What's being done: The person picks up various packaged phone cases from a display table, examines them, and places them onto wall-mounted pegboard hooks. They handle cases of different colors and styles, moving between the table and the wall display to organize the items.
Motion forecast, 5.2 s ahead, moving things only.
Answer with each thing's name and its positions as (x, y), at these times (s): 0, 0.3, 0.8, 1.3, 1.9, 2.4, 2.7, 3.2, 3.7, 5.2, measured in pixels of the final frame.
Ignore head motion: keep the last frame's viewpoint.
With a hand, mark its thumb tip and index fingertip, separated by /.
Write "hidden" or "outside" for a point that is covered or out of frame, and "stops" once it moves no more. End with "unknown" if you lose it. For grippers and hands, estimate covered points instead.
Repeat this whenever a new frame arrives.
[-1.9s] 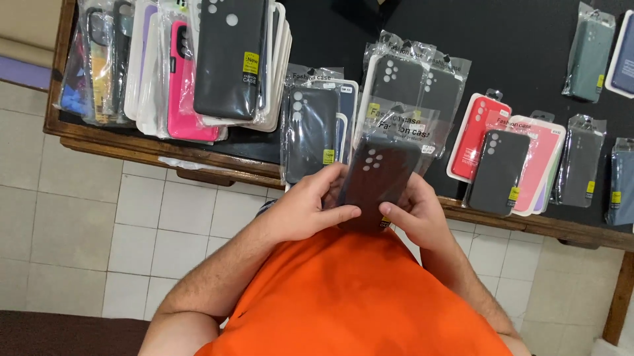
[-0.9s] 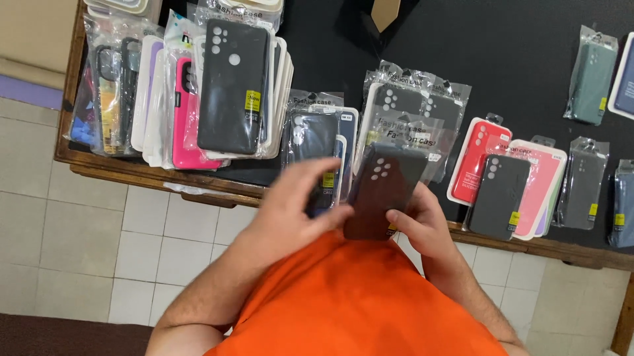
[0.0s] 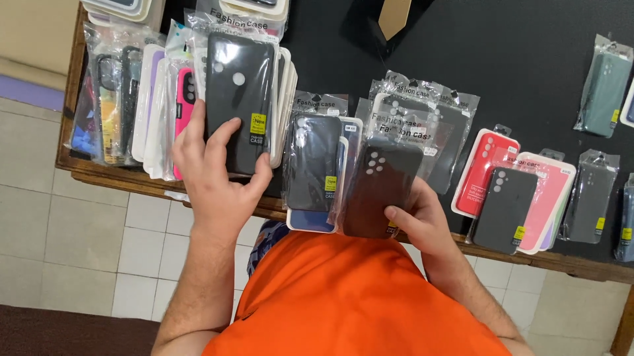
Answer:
bunch of bagged black and blue cases: (381, 183) (384, 183) (369, 206) (380, 220) (394, 228) (391, 227) (377, 230) (290, 213) (298, 214) (290, 208)
black case in clear bag: (404, 107) (404, 107) (404, 107) (404, 107) (404, 107) (404, 107) (404, 107) (404, 107) (404, 107) (408, 142)
left hand: (262, 152)/(239, 122) (290, 200)/(280, 186) (357, 225)/(354, 189) (369, 242)/(367, 208) (380, 250)/(384, 222) (368, 251)/(372, 223) (352, 244)/(357, 207) (278, 231)/(279, 187) (282, 230)/(287, 196) (274, 222)/(280, 184)
right hand: (388, 205)/(385, 185) (392, 204)/(387, 182) (378, 234)/(370, 214) (385, 247)/(377, 228) (400, 250)/(389, 228) (398, 249)/(386, 231) (405, 251)/(387, 241) (328, 195)/(345, 155) (337, 211)/(352, 172) (378, 183)/(429, 145)

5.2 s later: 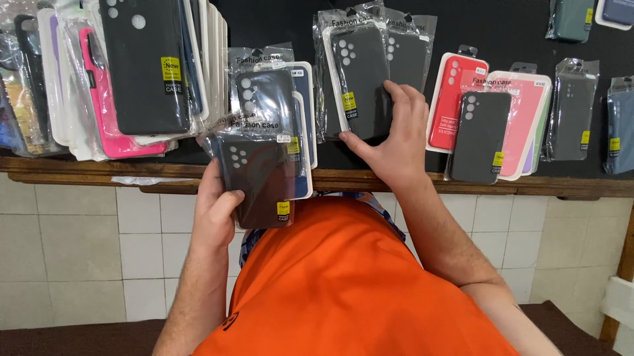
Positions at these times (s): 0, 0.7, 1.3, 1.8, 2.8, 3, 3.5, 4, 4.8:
bunch of bagged black and blue cases: (257, 178) (254, 189) (445, 106) (442, 114) stops
bunch with bagged black case over navy case: (266, 102) (266, 102) (271, 127) (278, 129) (260, 184) (258, 188) (264, 189) (258, 188) (272, 188)
bunch with white-carded navy case over black case: (305, 109) (305, 109) (307, 111) (308, 104) (303, 169) (304, 175) (313, 171) (333, 154) (346, 160)
black case in clear bag: (363, 81) (354, 91) stops
left hand: (240, 194)/(239, 154) (237, 210)/(226, 162) (267, 168)/(231, 137) (285, 158)/(243, 121) (276, 210)/(272, 174) (279, 212)/(270, 174) (278, 209)/(259, 165) (275, 212)/(266, 183) (282, 209)/(272, 173)
right hand: (342, 134)/(386, 81) (353, 188)/(361, 150) (447, 119)/(472, 101) (324, 201)/(324, 146) (326, 190)/(328, 176) (329, 190)/(331, 175) (334, 187)/(334, 165) (349, 176)/(359, 139) (331, 195)/(348, 141)

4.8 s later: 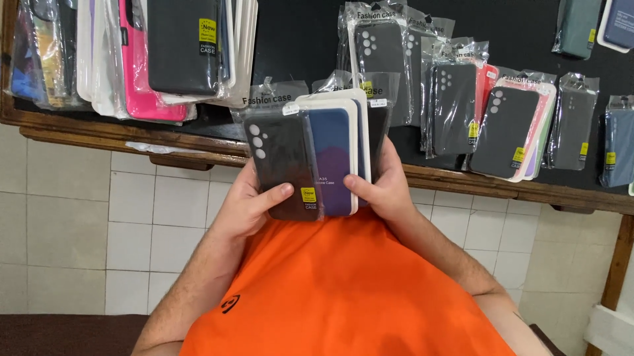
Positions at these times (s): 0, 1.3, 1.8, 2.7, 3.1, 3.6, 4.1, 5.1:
bunch with bagged black case over navy case: (287, 163) (294, 157) (291, 131) (294, 86) stops
bunch with white-carded navy case over black case: (365, 138) (368, 126) (384, 132) (279, 161) (281, 160) (282, 160) (277, 161) (284, 155)
black case in clear bag: (381, 57) (381, 57) (381, 57) (388, 65) (425, 71) (422, 79) (472, 57) outside
left hand: (295, 187)/(287, 150) (291, 179)/(286, 143) (290, 149)/(267, 106) (278, 169)/(268, 142) (277, 173)/(266, 141) (279, 173)/(270, 142) (275, 173)/(265, 143) (280, 170)/(272, 143)
right hand: (343, 177)/(362, 127) (368, 158)/(396, 121) (384, 159)/(419, 116) (367, 109)/(409, 64) (378, 125)/(457, 82) (376, 128)/(458, 89) (410, 111)/(509, 72) outside

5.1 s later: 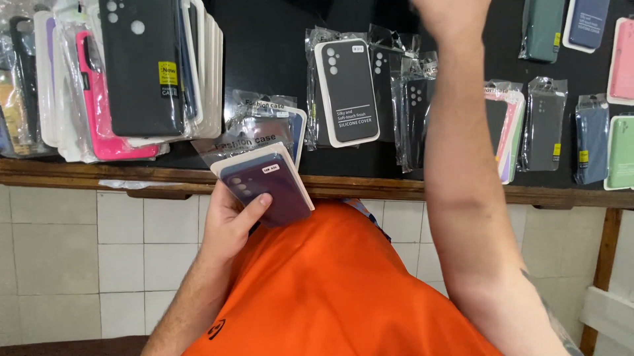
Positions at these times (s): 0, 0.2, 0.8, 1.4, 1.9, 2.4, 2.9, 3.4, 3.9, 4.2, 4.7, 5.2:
bunch with white-carded navy case over black case: (266, 184) (267, 185) (274, 177) (276, 172) (276, 170) (262, 169) (255, 171) stops
black case in clear bag: (413, 24) (408, 12) (342, 80) (342, 80) (342, 80) (335, 74) (427, 52) (443, 57) (395, 64) (391, 59) (398, 68) (370, 72)
black silicone case on white card: (348, 93) (348, 93) (348, 93) (348, 93) (348, 93) (381, 71) (409, 52) (430, 61) (375, 84) (347, 90) (347, 90) (343, 71)
black case in clear bag: (386, 89) (386, 89) (398, 86) (386, 98) stops
left hand: (263, 199)/(253, 172) (268, 199)/(257, 171) (272, 189)/(263, 163) (276, 186)/(268, 161) (274, 184)/(266, 160) (264, 182)/(254, 152) (261, 183)/(255, 156) (262, 182)/(252, 155) (265, 177)/(257, 155) (260, 182)/(245, 155) stops
right hand: (438, 8)/outside (394, 50)/(433, 2) (389, 102)/(407, 70) (367, 140)/(374, 114) (372, 144)/(380, 115) (294, 131)/(333, 54) (417, 109)/(436, 41) (429, 106)/(452, 49) (373, 123)/(396, 58) (368, 111)/(398, 52) (361, 130)/(405, 63) (349, 124)/(363, 68)

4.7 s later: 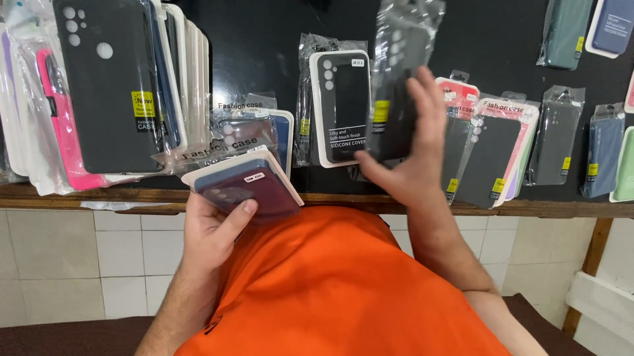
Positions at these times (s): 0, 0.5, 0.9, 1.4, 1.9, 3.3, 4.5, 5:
bunch with white-carded navy case over black case: (246, 186) (245, 188) (248, 187) (247, 185) (248, 186) (252, 185) (259, 173) (258, 173)
black case in clear bag: (399, 87) (369, 86) (457, 6) (455, 12) (400, 27) outside stops
black silicone case on white card: (342, 108) (338, 91) (400, 16) outside stops
black case in clear bag: (383, 132) (383, 132) (383, 132) (383, 132) (383, 132) (376, 156) (427, 106) (420, 110)
left hand: (250, 202)/(238, 171) (249, 205)/(233, 173) (252, 204)/(242, 174) (252, 201)/(239, 177) (253, 201)/(246, 172) (257, 200)/(243, 173) (262, 186)/(248, 164) (259, 188)/(249, 162)
right hand: (357, 151)/(407, 82) (344, 138)/(361, 79) (420, 19)/outside (412, 39)/outside (376, 84)/(389, 36) (364, 209)/(360, 153) (391, 179)/(396, 177) (383, 189)/(382, 190)

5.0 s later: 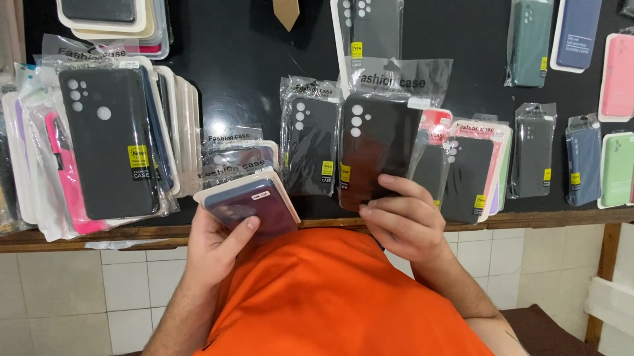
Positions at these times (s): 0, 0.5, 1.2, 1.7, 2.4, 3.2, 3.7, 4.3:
bunch with white-carded navy case over black case: (249, 205) (250, 203) (244, 205) (236, 207) (273, 198) (242, 208) (244, 208) (235, 224)
black case in clear bag: (377, 148) (377, 142) (384, 132) (308, 156) (314, 154) (448, 110) (360, 129) (330, 157)
black case in clear bag: (312, 143) (312, 143) (312, 143) (312, 143) (302, 106) (422, 109) (349, 123) (324, 154)
black case in clear bag: (285, 144) (285, 144) (285, 144) (285, 144) (285, 144) (285, 144) (285, 144) (303, 161)
left hand: (250, 218)/(240, 195) (251, 219)/(238, 194) (247, 219)/(234, 199) (239, 220)/(224, 198) (265, 200)/(267, 168) (241, 217)/(233, 182) (243, 218)/(234, 183) (233, 238)/(224, 199)
right hand: (366, 213)/(363, 215) (363, 204)/(358, 205) (372, 191)/(371, 194) (325, 207)/(310, 193) (316, 187)/(334, 138) (446, 144)/(461, 113) (363, 153)/(387, 107) (345, 172)/(361, 132)

